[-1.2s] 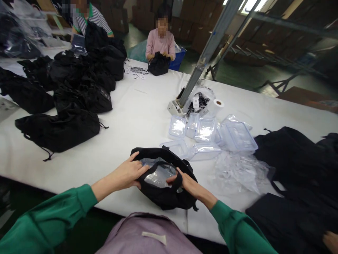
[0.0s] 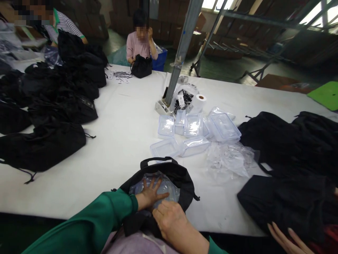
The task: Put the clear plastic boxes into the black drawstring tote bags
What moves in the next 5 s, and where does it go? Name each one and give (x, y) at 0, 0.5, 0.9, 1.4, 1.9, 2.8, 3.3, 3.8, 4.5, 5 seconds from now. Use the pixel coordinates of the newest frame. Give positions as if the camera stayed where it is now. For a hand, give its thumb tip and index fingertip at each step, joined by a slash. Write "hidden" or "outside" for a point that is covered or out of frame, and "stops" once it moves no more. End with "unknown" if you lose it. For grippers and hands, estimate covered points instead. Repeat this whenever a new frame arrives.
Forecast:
black drawstring tote bag: (157, 196) (154, 198) (143, 182) (138, 196) (138, 197) (147, 182) (147, 182) (140, 180) (170, 199) (159, 198)
clear plastic box in wrapping: (156, 190) (152, 198) (140, 184) (135, 186) hidden hidden hidden hidden hidden hidden
left hand: (156, 206)/(168, 193) (148, 239)/(156, 224) (118, 200)/(124, 199) (122, 201)/(123, 208) (131, 196)/(130, 206) (85, 165)/(92, 167) (118, 145)/(124, 149) (101, 145)/(103, 147) (132, 200)/(133, 214) unknown
right hand: (157, 218)/(157, 221) (162, 169)/(160, 168) (153, 167)/(150, 166) (143, 173)/(145, 176) (136, 192)/(133, 197) (190, 186)/(183, 182) unknown

